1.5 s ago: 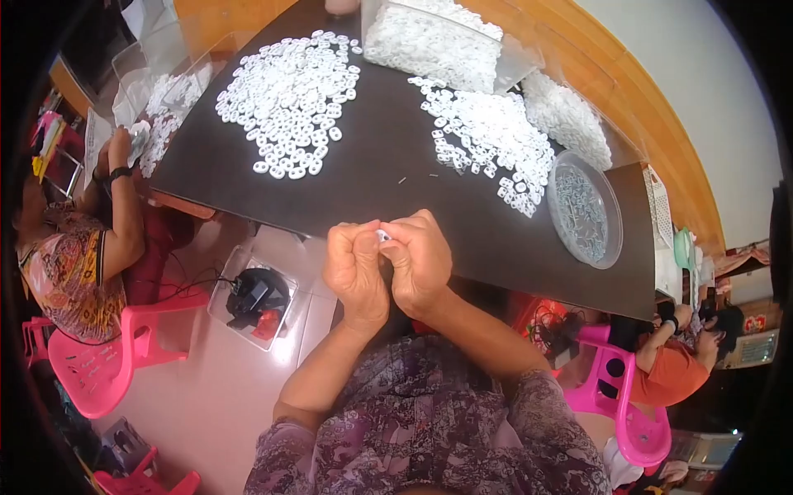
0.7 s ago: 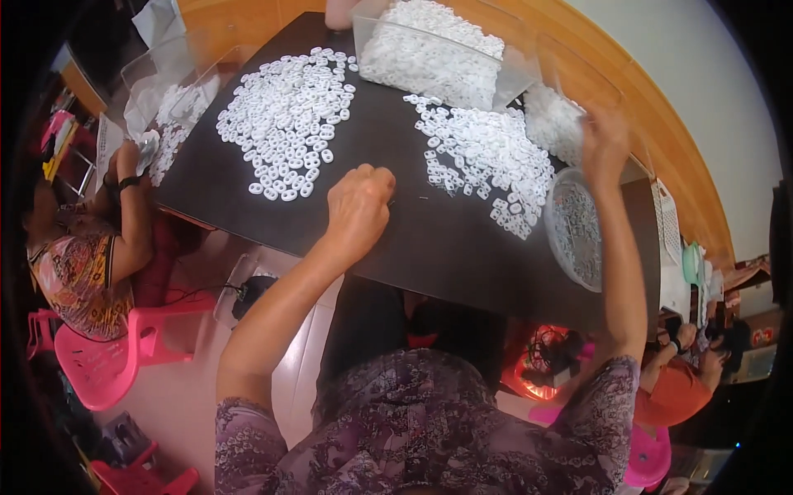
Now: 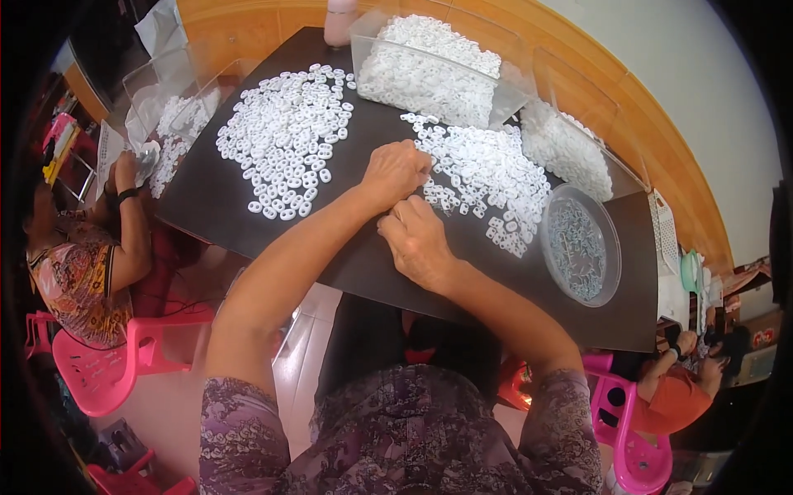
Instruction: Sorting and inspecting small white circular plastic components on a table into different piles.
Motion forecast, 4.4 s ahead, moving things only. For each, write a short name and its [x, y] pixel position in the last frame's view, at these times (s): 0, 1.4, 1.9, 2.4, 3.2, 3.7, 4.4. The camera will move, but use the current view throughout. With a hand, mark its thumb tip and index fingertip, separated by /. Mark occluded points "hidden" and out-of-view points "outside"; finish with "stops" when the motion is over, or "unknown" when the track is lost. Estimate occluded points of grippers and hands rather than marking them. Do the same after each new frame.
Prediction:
small white plastic insert: hidden [350, 226] [358, 249] [361, 258] [359, 259] [365, 266] [375, 243]
small metal spring: hidden [380, 228] [354, 258] [356, 267] [350, 269] [359, 261] [372, 250]
left hand: [423, 174]/[422, 170] [347, 229]/[351, 216] [354, 249]/[362, 243] [357, 255]/[366, 255] [359, 261]/[365, 259] [363, 270]/[366, 266] [373, 244]/[378, 240]
right hand: [390, 228]/[386, 226] [400, 222]/[400, 223] [379, 248]/[377, 237] [377, 261]/[376, 247] [373, 261]/[372, 253] [378, 266]/[379, 262] [450, 166]/[445, 156]

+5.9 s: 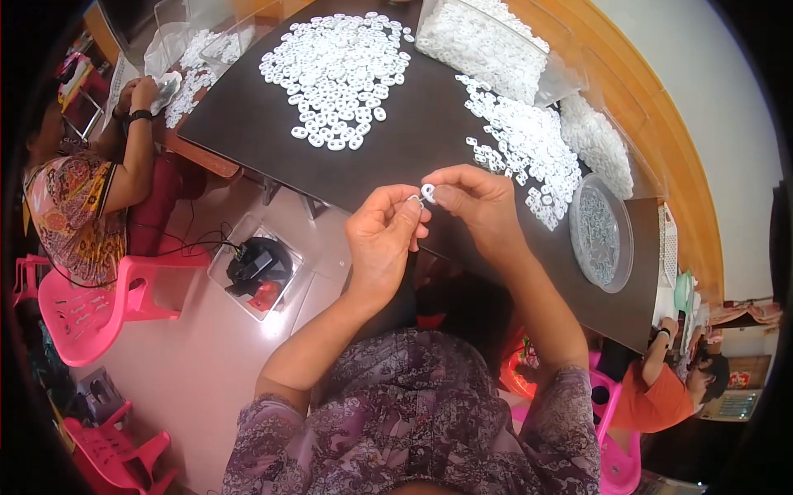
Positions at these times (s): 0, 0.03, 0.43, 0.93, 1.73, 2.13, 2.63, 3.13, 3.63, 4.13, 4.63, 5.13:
small white plastic insert: [414, 199] [413, 201] [414, 199] [421, 204] [436, 221] [458, 240] [469, 267] [467, 266] [467, 265] [470, 260] [474, 251] [479, 241]
white oval plastic shell: [429, 192] [428, 192] [422, 193] [425, 198] [439, 214] [458, 231] [469, 255] [467, 255] [467, 256] [469, 252] [473, 247] [478, 238]
left hand: [415, 200]/[419, 193] [415, 200]/[419, 194] [416, 201]/[419, 184] [417, 200]/[423, 189] [426, 218]/[435, 201] [450, 236]/[455, 220] [460, 263]/[462, 238] [457, 264]/[462, 238] [461, 265]/[463, 240] [460, 253]/[463, 237] [464, 246]/[465, 233] [469, 234]/[469, 228]
right hand: [437, 192]/[431, 182] [436, 193]/[430, 182] [433, 198]/[428, 191] [435, 211]/[431, 195] [447, 225]/[447, 203] [461, 244]/[469, 217] [464, 272]/[485, 244] [468, 267]/[481, 243] [463, 267]/[480, 245] [464, 262]/[483, 242] [469, 257]/[481, 237] [473, 242]/[486, 227]

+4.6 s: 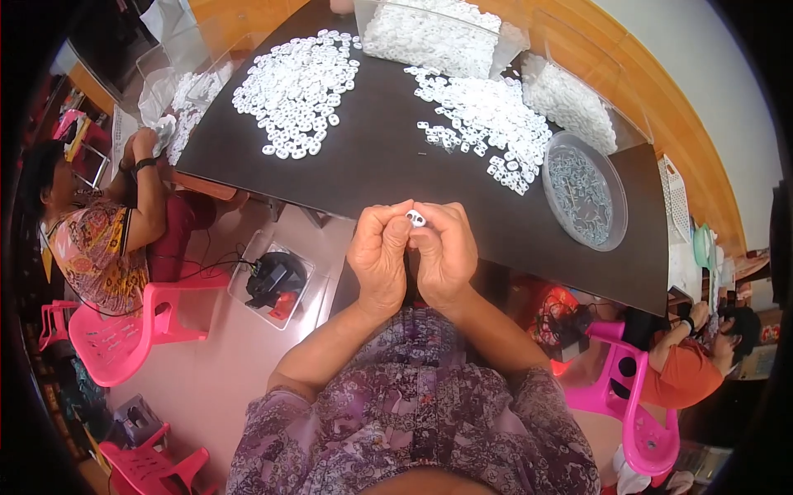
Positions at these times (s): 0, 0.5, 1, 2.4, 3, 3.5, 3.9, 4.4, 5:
small white plastic insert: [416, 222] [420, 211] [419, 205] hidden hidden hidden hidden hidden hidden
white oval plastic shell: [415, 218] [419, 209] [418, 203] [588, 81] hidden hidden hidden hidden hidden
left hand: [404, 217]/[407, 207] [408, 206]/[412, 202] [404, 201]/[411, 197] [427, 151]/[423, 145] [445, 142]/[439, 137] [420, 100]/[420, 95] [415, 110]/[413, 108] [414, 128]/[413, 125] [410, 129]/[404, 138]
right hand: [412, 227]/[421, 207] [413, 213]/[424, 197] [417, 208]/[423, 193] [587, 81]/[590, 76] [448, 161]/[446, 160] [465, 172]/[465, 175] [466, 176]/[466, 178] [458, 183]/[458, 184] [453, 179]/[452, 179]

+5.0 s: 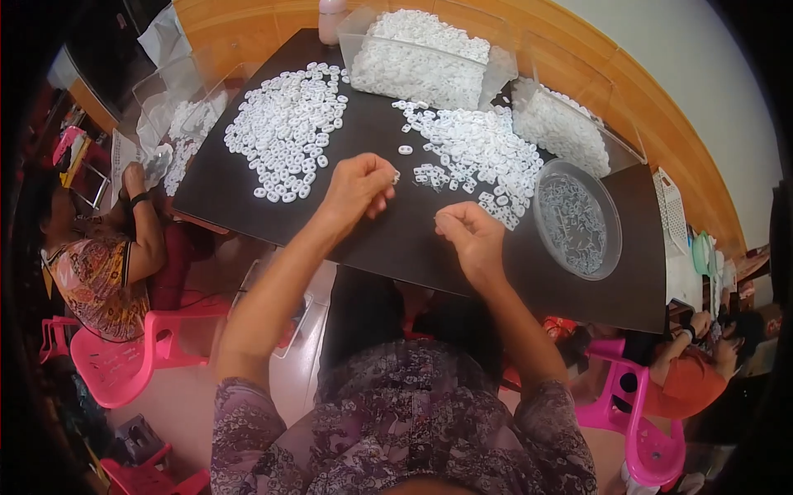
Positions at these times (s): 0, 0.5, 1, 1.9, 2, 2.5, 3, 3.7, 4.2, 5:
small metal spring: hidden hidden hidden [393, 232] [392, 233] hidden hidden [376, 244] [374, 233] [372, 217]
small white plastic insert: [395, 177] [407, 211] [400, 214] [390, 230] [389, 231] [386, 232] [383, 236] [375, 239] [374, 238] [369, 217]
left hand: [395, 168]/[390, 178] [401, 204]/[406, 213] [397, 216]/[402, 216] [388, 229]/[393, 229] [388, 230]/[392, 230] [387, 232]/[391, 233] [381, 239]/[383, 238] [374, 239]/[380, 238] [374, 240]/[380, 238] [366, 215]/[370, 214]
right hand: [440, 219]/[439, 218] [421, 212]/[419, 210] [414, 218]/[412, 216] [403, 229]/[401, 225] [403, 231]/[399, 226] [401, 232]/[398, 232] [394, 238]/[390, 242] [388, 239]/[386, 240] [387, 238]/[386, 242] [404, 149]/[409, 145]

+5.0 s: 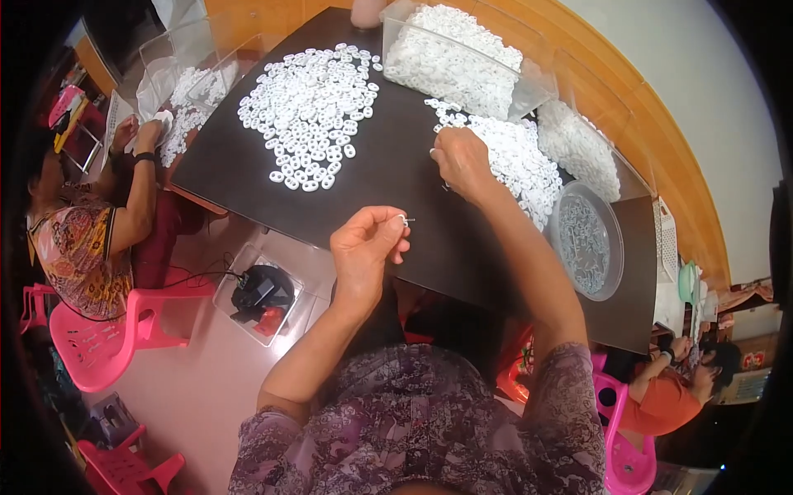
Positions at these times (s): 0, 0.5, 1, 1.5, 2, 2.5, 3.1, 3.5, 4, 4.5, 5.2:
small metal spring: [410, 220] [414, 222] [408, 231] [402, 231] [402, 236] hidden hidden hidden hidden hidden hidden
small white plastic insert: [403, 219] [408, 226] [406, 235] [400, 239] [399, 241] [400, 241] [407, 241] [408, 242] [414, 244] [411, 249] [408, 253]
white oval plastic shell: [434, 152] [425, 209] [414, 223] [411, 224] [409, 231] [405, 230] [406, 233] [409, 234] [414, 238] [412, 242] [408, 248]
left hand: [400, 217]/[402, 216] [404, 223]/[407, 217] [401, 231]/[401, 229] [393, 231]/[396, 229] [393, 236]/[395, 233] [396, 237]/[397, 232] [402, 238]/[406, 222] [401, 239]/[406, 220] [403, 240]/[410, 226] [399, 242]/[404, 232] [399, 253]/[403, 240]
right hand: [435, 151]/[440, 147] [433, 207]/[428, 198] [423, 221]/[419, 209] [420, 222]/[410, 215] [416, 226]/[406, 219] [414, 228]/[408, 220] [417, 233]/[411, 225] [413, 246]/[411, 225] [416, 250]/[419, 229] [406, 254]/[418, 233] [413, 253]/[414, 238]

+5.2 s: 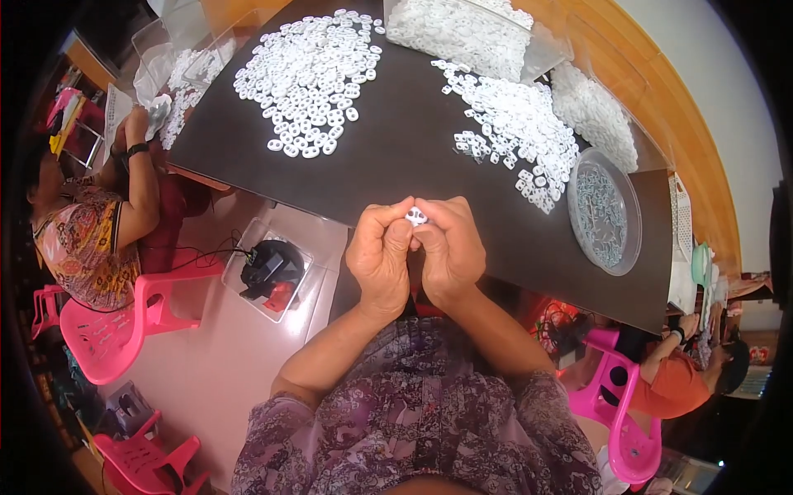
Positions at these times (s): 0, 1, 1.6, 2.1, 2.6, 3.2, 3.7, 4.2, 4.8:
white oval plastic shell: [416, 215] [553, 130] [630, 90] hidden hidden hidden hidden hidden hidden
left hand: [407, 221]/[412, 206] [438, 83]/[445, 70] [460, 97]/[472, 90] [466, 94]/[472, 90] [438, 141]/[449, 135] [430, 165]/[431, 163] [434, 151]/[436, 150] [412, 102]/[410, 98] [409, 142]/[408, 141]
right hand: [423, 221]/[423, 204] [549, 145]/[549, 132] [630, 95]/[633, 88] [620, 87]/[621, 87] [536, 137]/[535, 130] [450, 178]/[453, 170] [457, 178]/[455, 179] unknown

